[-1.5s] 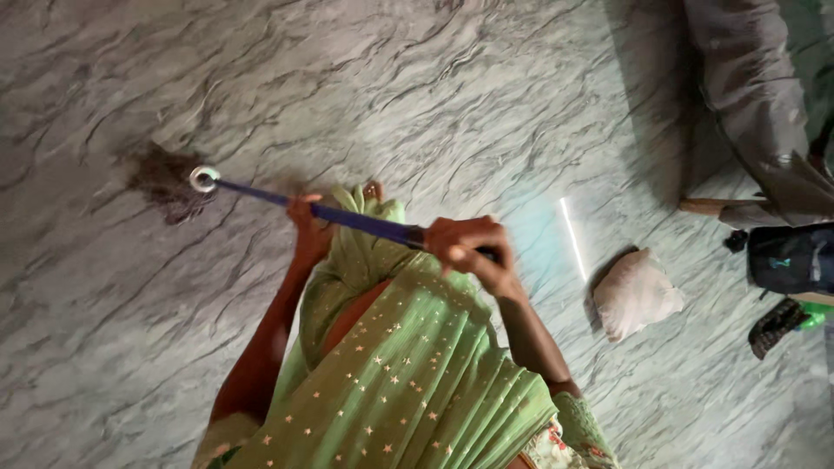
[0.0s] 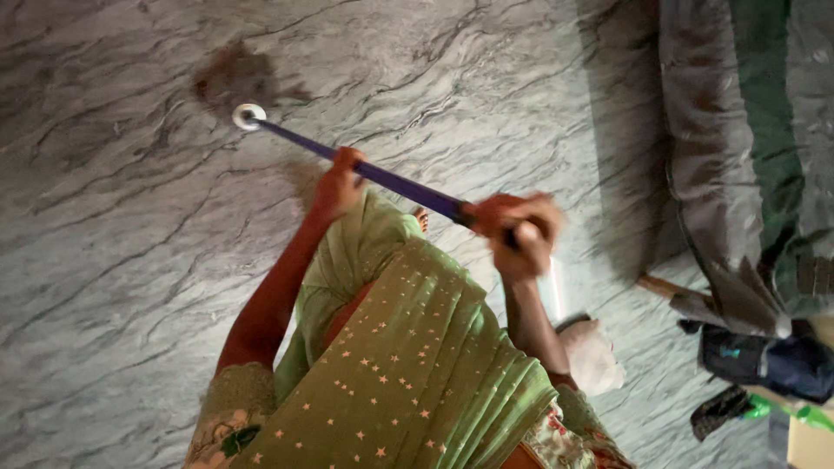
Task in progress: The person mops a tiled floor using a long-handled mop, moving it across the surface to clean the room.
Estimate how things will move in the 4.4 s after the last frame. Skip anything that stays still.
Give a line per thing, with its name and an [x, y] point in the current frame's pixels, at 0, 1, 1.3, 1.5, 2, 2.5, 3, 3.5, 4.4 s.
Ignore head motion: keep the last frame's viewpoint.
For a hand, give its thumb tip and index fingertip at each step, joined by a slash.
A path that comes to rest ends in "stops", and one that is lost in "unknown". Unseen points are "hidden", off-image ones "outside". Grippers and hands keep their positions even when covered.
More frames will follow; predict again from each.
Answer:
blue-handled string mop: [358, 168] [537, 137] [578, 150] [584, 116] [492, 7] [384, 14] outside outside [721, 112]
left hand: [365, 177]/[359, 162] [525, 166]/[525, 140] [556, 172]/[562, 159] [556, 153]/[564, 137] [465, 60]/[464, 41] [386, 61]/[355, 30] [539, 6]/outside [620, 56]/[620, 25] [667, 166]/[689, 130]
right hand: [525, 233]/[505, 221] [649, 256]/[616, 264] [692, 250]/[652, 249] [726, 214]/[689, 210] [711, 50]/[665, 44] [504, 45]/[495, 63] [664, 5]/[661, 18] outside outside/[823, 207]

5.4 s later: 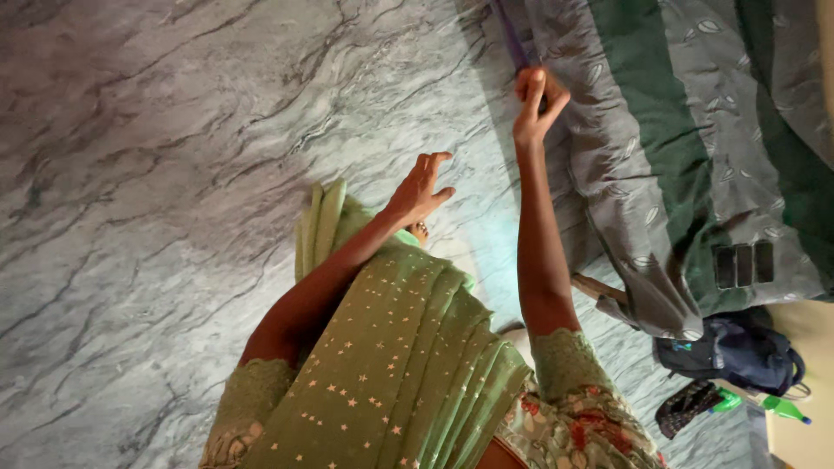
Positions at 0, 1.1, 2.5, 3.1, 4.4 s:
blue-handled string mop: [511, 36] [524, 183] [288, 207] [488, 184] [257, 264]
left hand: [451, 194]/[448, 158] [523, 189]/[524, 178] [316, 204]/[299, 177] [486, 190]/[489, 157] [293, 238]/[278, 230]
right hand: [539, 67]/[527, 97] [624, 321]/[603, 302] [376, 311]/[387, 309] [510, 330]/[514, 320] [401, 328]/[377, 308]

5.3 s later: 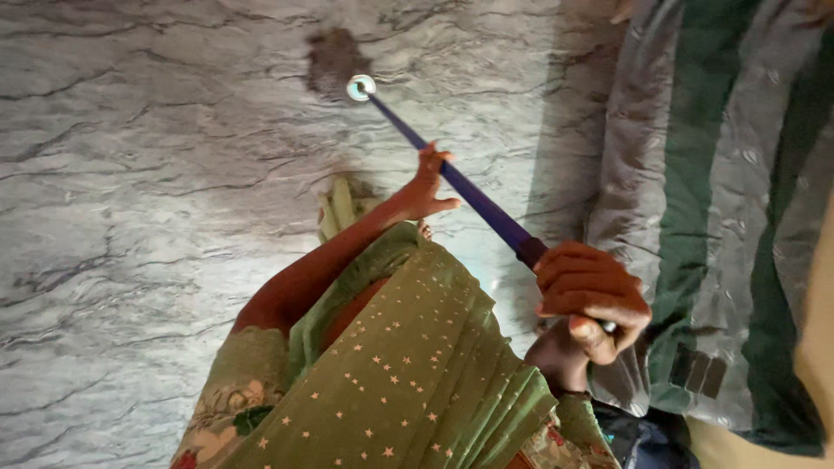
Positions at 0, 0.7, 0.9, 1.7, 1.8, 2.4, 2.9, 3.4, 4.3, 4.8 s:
blue-handled string mop: [444, 168] [569, 238] [557, 233] [281, 136] [256, 141] [287, 123] [343, 153] [251, 126] [40, 113] outside
left hand: [455, 204]/[449, 157] [561, 247]/[554, 238] [554, 244]/[540, 234] [319, 147]/[300, 124] [301, 147]/[274, 126] [352, 130]/[321, 103] [388, 157]/[383, 149] [306, 123]/[307, 117] [138, 120]/[123, 120] [227, 19]/[209, 16]
right hand: [576, 327]/[548, 307] [682, 392]/[654, 363] [759, 416]/[727, 370] [392, 169]/[389, 179] [347, 184]/[351, 195] [312, 244]/[326, 239] [291, 274]/[303, 273] [220, 275]/[204, 263] [34, 82]/[94, 122] outside/[119, 38]

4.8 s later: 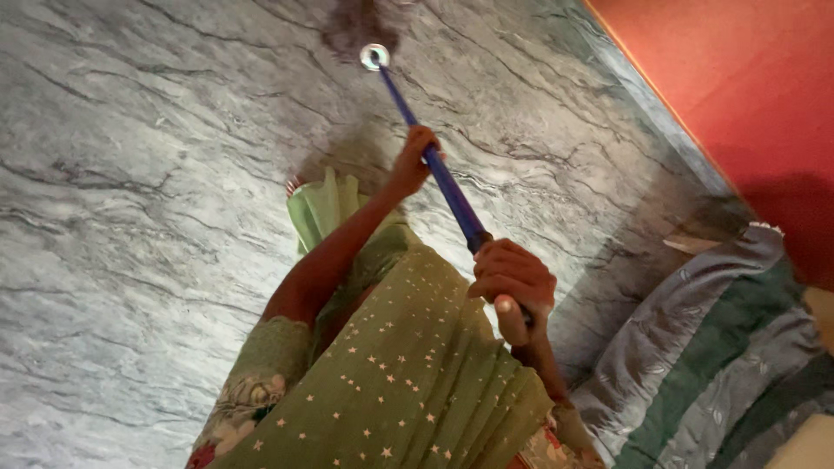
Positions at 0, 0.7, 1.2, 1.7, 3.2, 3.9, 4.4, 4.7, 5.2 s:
blue-handled string mop: [429, 152] [451, 155] [335, 105] [263, 99] outside [161, 30] [308, 80] [399, 149] [424, 246]
left hand: [444, 155]/[434, 148] [451, 161]/[458, 153] [350, 124]/[350, 109] [288, 114]/[285, 110] [319, 31]/[311, 22] [222, 68]/[208, 56] [345, 102]/[341, 94] [424, 165]/[426, 149] [438, 243]/[441, 235]
right hand: [493, 292]/[474, 294] [429, 271]/[445, 275] [420, 246]/[409, 217] [366, 132]/[375, 170] [179, 87]/[196, 63] [244, 17]/[256, 74] [338, 177]/[346, 208] [381, 290]/[381, 294] [409, 437]/[413, 406]

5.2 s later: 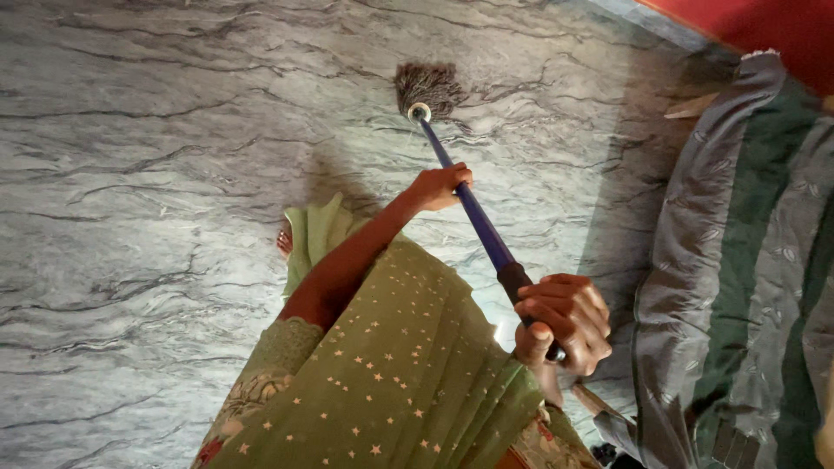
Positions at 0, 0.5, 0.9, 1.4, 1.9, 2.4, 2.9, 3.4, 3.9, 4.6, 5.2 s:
blue-handled string mop: [461, 190] [348, 157] [208, 146] [193, 206] [370, 242] [471, 306] [406, 289] [397, 289] [588, 314] [659, 316] [512, 263]
left hand: [466, 194]/[465, 186] [363, 159]/[364, 149] [245, 157]/[239, 128] [262, 216]/[219, 177] [397, 251]/[397, 216] [466, 295]/[473, 285] [396, 274]/[399, 261] [377, 286]/[382, 257] [535, 311]/[555, 295] [607, 307]/[614, 299] [471, 250]/[457, 227]
right hand: [543, 324]/[530, 306] [377, 288]/[378, 273] [209, 281]/[223, 265] [239, 322]/[263, 331] [388, 449]/[398, 431] outside [552, 444]/[540, 414] [548, 416]/[513, 409] outside outside [667, 334]/[648, 335]

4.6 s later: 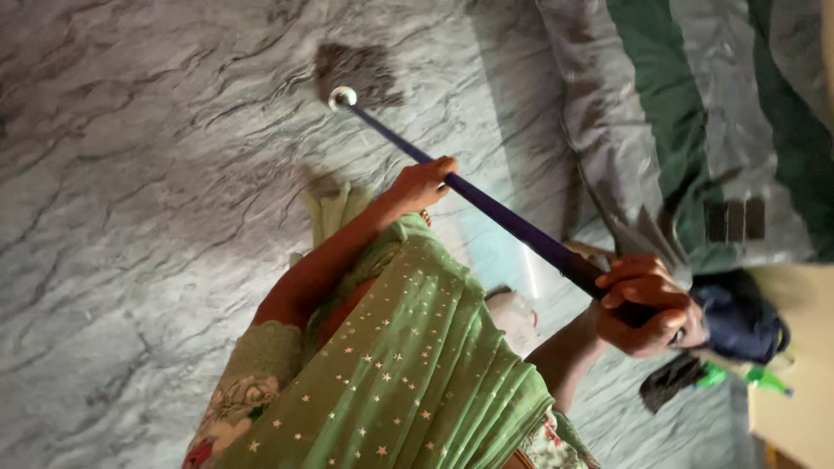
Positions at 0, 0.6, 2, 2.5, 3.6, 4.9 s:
blue-handled string mop: [450, 180] [273, 218] [205, 165] [64, 182] outside outside
left hand: [450, 186]/[451, 174] [295, 208]/[257, 198] [272, 144]/[261, 134] [167, 172]/[134, 160] [101, 25]/[87, 26] outside
right hand: [687, 325]/[646, 302] [392, 220]/[393, 226] [198, 344]/[195, 320] [78, 179]/[91, 175] outside outside

